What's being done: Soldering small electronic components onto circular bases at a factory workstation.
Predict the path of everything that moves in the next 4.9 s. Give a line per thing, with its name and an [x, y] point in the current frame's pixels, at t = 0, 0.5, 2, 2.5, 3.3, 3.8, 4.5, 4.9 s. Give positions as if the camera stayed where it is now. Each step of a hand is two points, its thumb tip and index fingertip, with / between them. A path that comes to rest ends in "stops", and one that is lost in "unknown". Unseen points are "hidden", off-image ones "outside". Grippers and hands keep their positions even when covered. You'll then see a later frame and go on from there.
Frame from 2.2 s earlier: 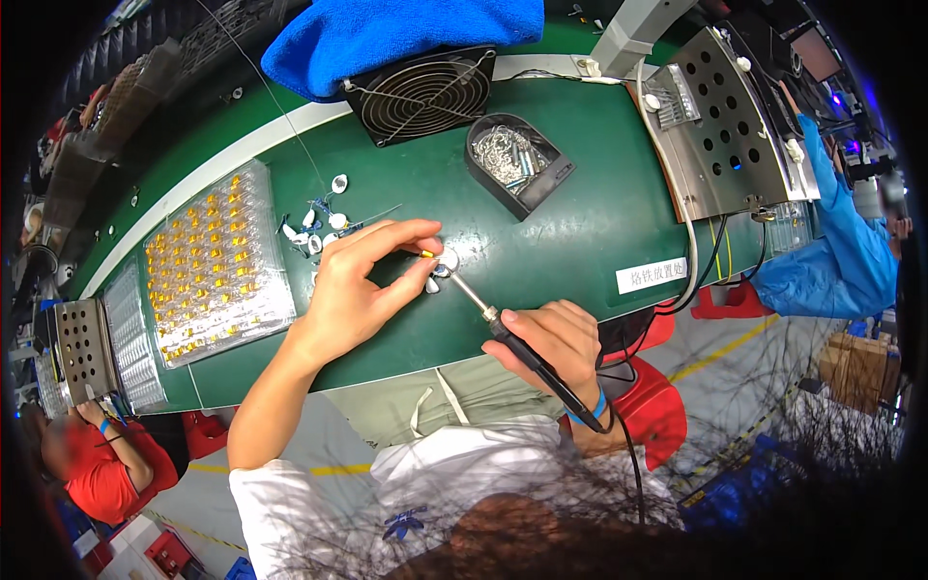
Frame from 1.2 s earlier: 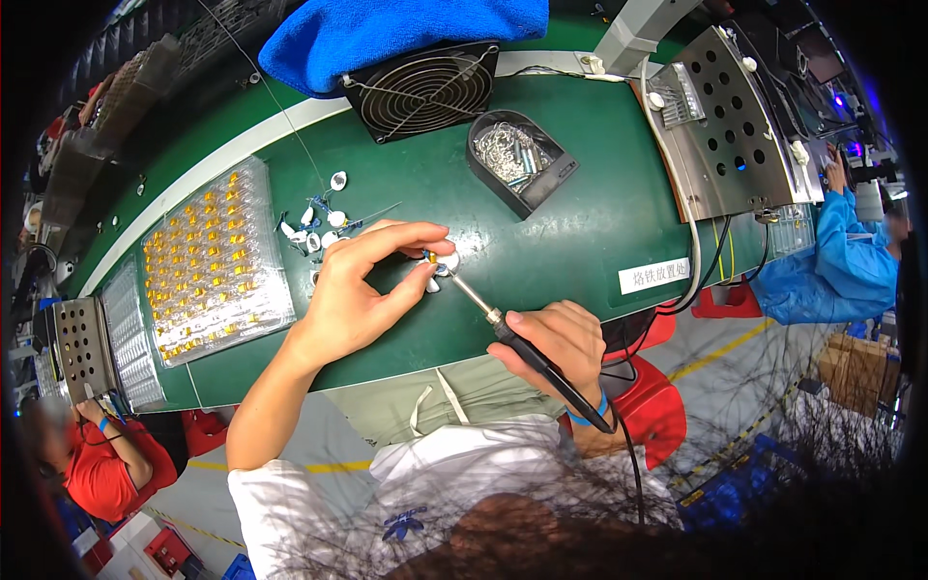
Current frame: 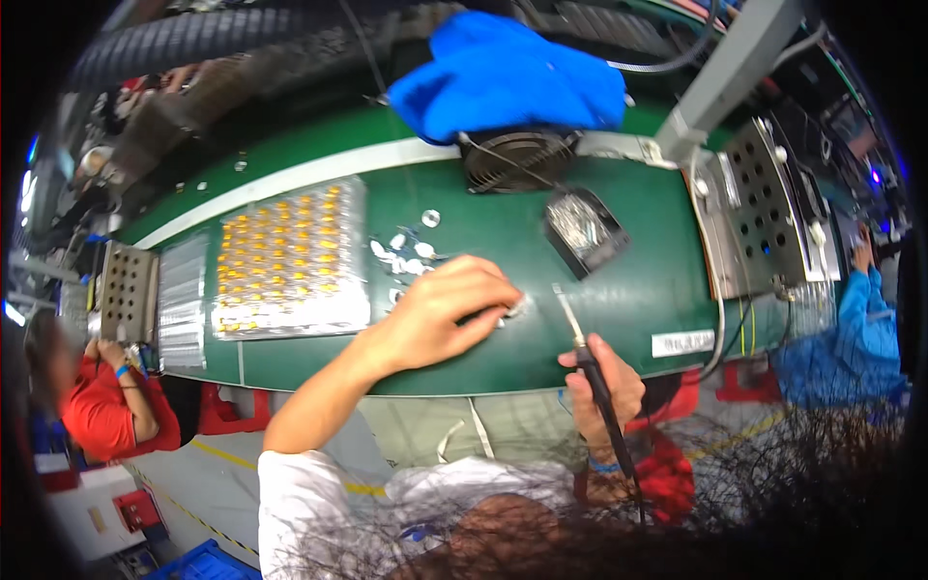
black-handled soldering iron: [593, 374] [584, 351] [570, 356] [583, 358] [548, 346] [566, 346] [573, 359] [581, 392]
white circular base with wires: [502, 320] [362, 137] hidden hidden hidden hidden hidden hidden
white circular base with wires: hidden hidden [487, 306] [502, 321] stops
small yellow component: hidden hidden hidden hidden hidden [237, 260] [434, 257] [501, 284]
left hand: [492, 308]/[511, 293] [336, 137]/[338, 122] [448, 297]/[458, 289] [481, 307]/[496, 300] [359, 273]/[365, 251] [232, 278]/[233, 261] [417, 260]/[421, 246] [487, 284]/[495, 277]
right hand: [562, 377]/[587, 335] [554, 338]/[578, 303] [540, 341]/[565, 304] [550, 338]/[566, 310] [531, 345]/[518, 325] [534, 337]/[539, 322] [531, 363]/[554, 326] [543, 389]/[573, 352]

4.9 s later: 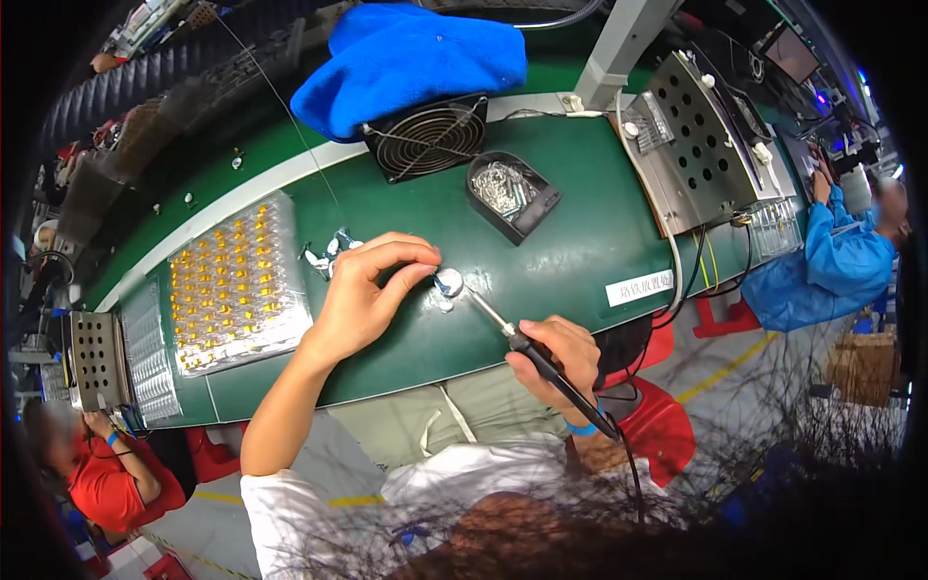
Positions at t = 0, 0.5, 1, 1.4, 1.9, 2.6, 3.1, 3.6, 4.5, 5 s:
black-handled soldering iron: [539, 361] [526, 365] [522, 364] [532, 363] [535, 361] [524, 366] [523, 365] [527, 364] [538, 297] [554, 315]
small yellow component: [436, 270] [444, 276] [442, 278] [444, 278] [445, 281] [442, 283] [441, 281] [443, 281] [281, 143] [281, 143]
left hand: [423, 272]/[429, 264] [432, 283]/[439, 276] [435, 282]/[442, 276] [436, 284]/[443, 276] [434, 292]/[446, 277] [434, 294]/[445, 277] [435, 295]/[445, 277] [435, 293]/[447, 277] [260, 147]/[261, 139] [256, 158]/[257, 141]
right hand: [500, 365]/[523, 323] [487, 361]/[509, 330] [487, 362]/[507, 331] [495, 363]/[517, 330] [498, 362]/[522, 332] [487, 364]/[508, 333] [488, 365]/[508, 332] [491, 364]/[512, 330] [512, 290]/[525, 251] [525, 290]/[542, 255]

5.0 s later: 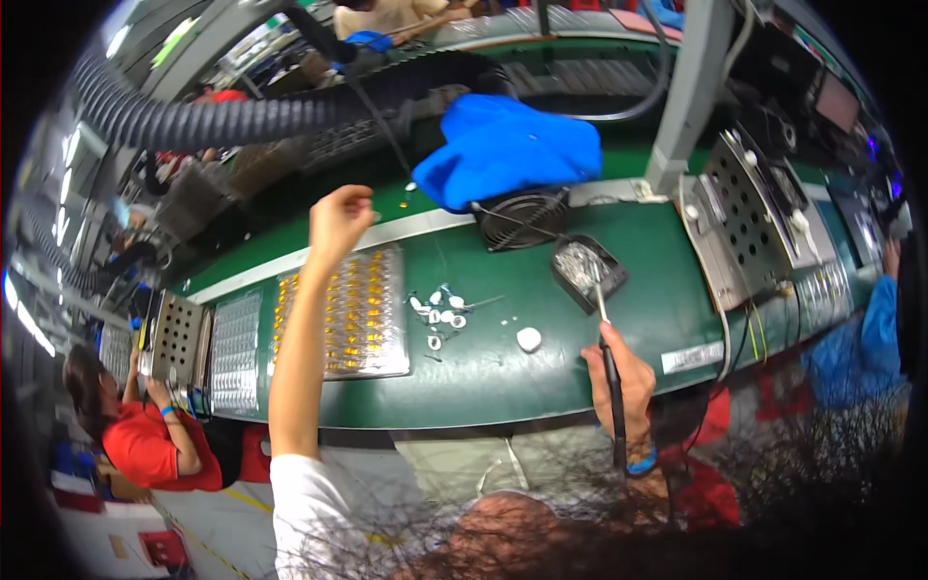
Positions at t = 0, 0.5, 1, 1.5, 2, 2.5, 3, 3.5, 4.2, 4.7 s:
black-handled soldering iron: [612, 374] [587, 375] [562, 376] [573, 369] [582, 388] [589, 413] [579, 412] [584, 413] [591, 413] [583, 412]
small yellow component: hidden hidden hidden hidden [411, 319] [521, 337] [520, 339] [523, 340] stops
left hand: [368, 210]/[370, 196] [509, 337]/[515, 326] [471, 333]/[480, 312] [303, 360]/[302, 346] [401, 339]/[409, 329] [516, 342]/[523, 330] [516, 337]/[523, 327] [516, 337]/[524, 327] [513, 344]/[527, 310] [512, 345]/[526, 311]
right hand: [589, 352]/[605, 321] [563, 361]/[565, 350] [547, 370]/[537, 358] [546, 365]/[549, 350] [554, 378]/[557, 352] [561, 403]/[580, 376] [554, 404]/[568, 377] unknown

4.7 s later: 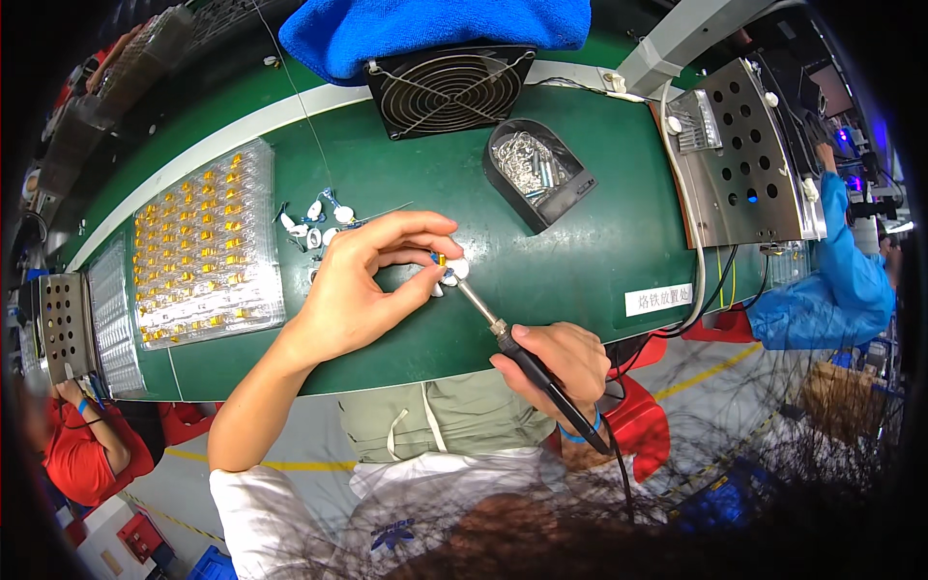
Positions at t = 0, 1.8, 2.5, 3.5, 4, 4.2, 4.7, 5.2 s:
black-handled soldering iron: [529, 367] [531, 368] [573, 303] [602, 297] [601, 300] [599, 289] [600, 280] [577, 300]
white circular base with wires: [436, 290] [436, 290] [291, 183] [252, 75] stops
small yellow component: [441, 260] [440, 260] [272, 152] [227, 92] stops
left hand: [430, 273]/[451, 226] [432, 273]/[452, 229] [273, 163]/[281, 138] [148, 122]/[156, 105] [123, 147]/[129, 121] [136, 147]/[144, 113] [111, 206]/[111, 184] [120, 165]/[125, 156]
right hand: [492, 355]/[517, 329] [495, 357]/[518, 332] [541, 292]/[551, 256] [568, 315]/[584, 291] [560, 327]/[594, 317] [556, 329]/[585, 303] [562, 313]/[579, 290] [547, 295]/[560, 269]

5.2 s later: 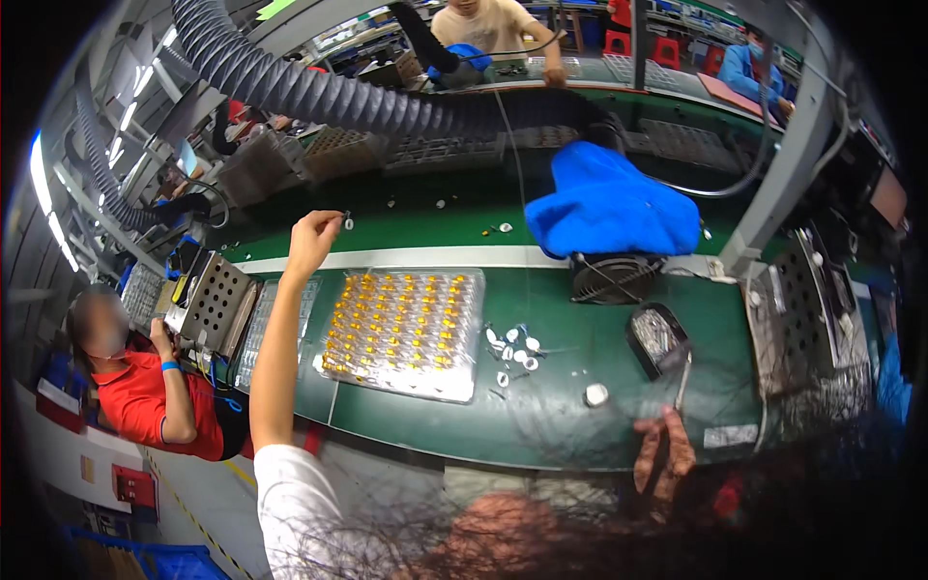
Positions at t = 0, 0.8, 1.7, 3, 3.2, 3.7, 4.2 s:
black-handled soldering iron: [670, 432] [631, 436] [635, 427] [627, 473] [623, 473] [620, 473] [629, 473]
white circular base with wires: [348, 223] [579, 393] stops
small yellow component: hidden hidden [364, 371] [585, 390] stops
left hand: [337, 222]/[342, 217] [580, 381]/[587, 376] [357, 382]/[358, 366] [574, 392]/[584, 386] [573, 391]/[584, 385] [575, 393]/[586, 387] [577, 396]/[595, 371]
right hand: [650, 427]/[662, 408] [606, 420]/[621, 396] [603, 424]/[616, 395] [600, 458]/[629, 440] [597, 460]/[622, 441] [595, 460]/[618, 442] [600, 461]/[628, 443]

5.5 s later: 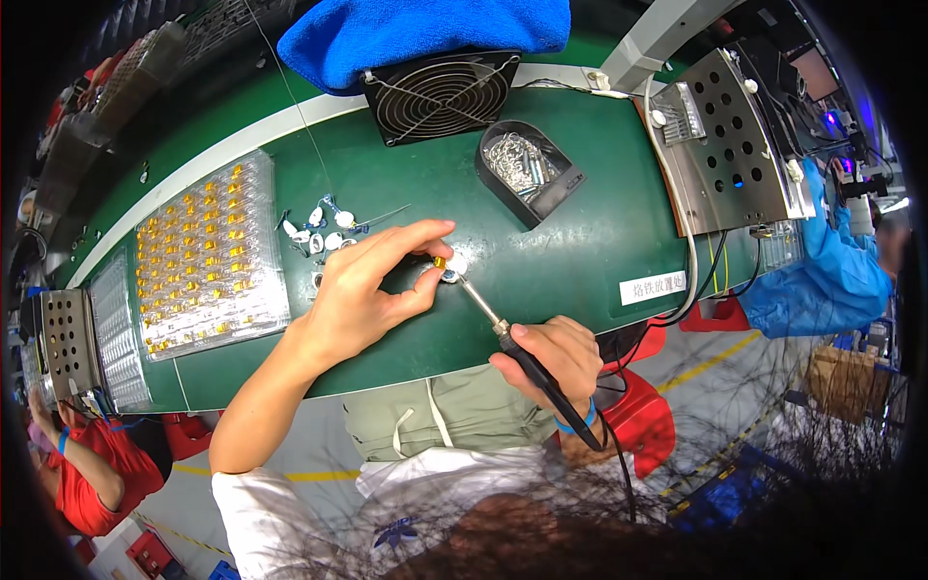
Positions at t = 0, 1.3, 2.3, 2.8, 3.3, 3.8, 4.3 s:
black-handled soldering iron: [529, 364] [529, 365] [528, 365] [531, 364] [525, 365] [528, 361] [569, 291]
white circular base with wires: [430, 274] [430, 274] [430, 274] [430, 274] [430, 274] [430, 274] [408, 263]
small yellow component: [438, 262] [437, 274] [436, 271] [438, 270] [439, 269] [440, 267] [381, 242]
left hand: [430, 273]/[449, 222] [428, 281]/[454, 226] [426, 281]/[450, 202] [428, 280]/[452, 198] unknown
right hand: [486, 354]/[512, 327] [488, 351]/[513, 323] [486, 352]/[512, 324] [485, 357]/[513, 325] [483, 357]/[511, 324] [485, 353]/[514, 320] [536, 263]/[552, 216]

